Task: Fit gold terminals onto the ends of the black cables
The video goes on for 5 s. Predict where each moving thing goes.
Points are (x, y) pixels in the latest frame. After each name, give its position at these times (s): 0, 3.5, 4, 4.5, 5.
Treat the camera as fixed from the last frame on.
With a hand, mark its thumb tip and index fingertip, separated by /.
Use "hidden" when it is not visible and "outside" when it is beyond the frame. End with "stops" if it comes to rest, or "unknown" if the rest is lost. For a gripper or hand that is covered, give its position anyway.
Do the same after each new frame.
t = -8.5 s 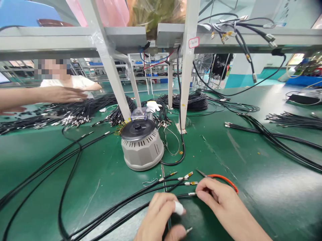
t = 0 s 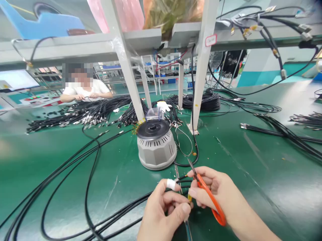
orange-handled scissors: (205, 191) hidden hidden (211, 205) (215, 180)
black cable with metal terminal: (189, 200) (193, 224) (192, 224) (188, 209) (184, 199)
left hand: (191, 202)/(179, 192) (183, 220)/(186, 213) (184, 219)/(185, 215) (185, 206)/(183, 204) (181, 199)/(174, 195)

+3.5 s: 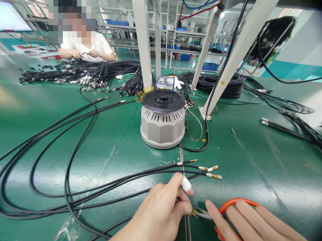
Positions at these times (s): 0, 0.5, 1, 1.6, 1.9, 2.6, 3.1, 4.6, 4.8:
orange-handled scissors: hidden hidden (225, 203) (236, 177) stops
black cable with metal terminal: (193, 212) (193, 213) (191, 198) (191, 189) (194, 190) (195, 191) (196, 194) (195, 191) (194, 192)
left hand: (181, 205)/(187, 200) (183, 205)/(186, 203) (187, 194)/(186, 191) (190, 190)/(178, 181) (189, 189)/(184, 175) (188, 186)/(190, 175) (190, 192)/(195, 173) (191, 189)/(190, 175) (187, 190)/(191, 185)

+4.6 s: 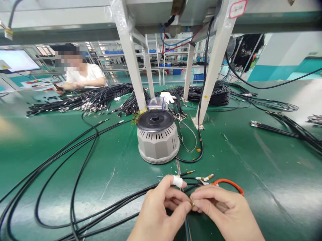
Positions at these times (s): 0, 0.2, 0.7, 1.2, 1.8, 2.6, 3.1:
black cable with metal terminal: (192, 204) (191, 204) (190, 205) (187, 199) (172, 182) (171, 185) (175, 187)
left hand: (188, 202)/(187, 188) (185, 203)/(188, 197) (188, 189)/(185, 189) (188, 196)/(182, 189) (174, 183)/(170, 189) (182, 186)/(168, 178) (186, 187)/(177, 179)
right hand: (194, 199)/(192, 203) (194, 199)/(190, 204) (194, 197)/(193, 198) (189, 196)/(188, 202) (190, 200)/(193, 206) (190, 206)/(191, 213) (186, 198)/(189, 207)

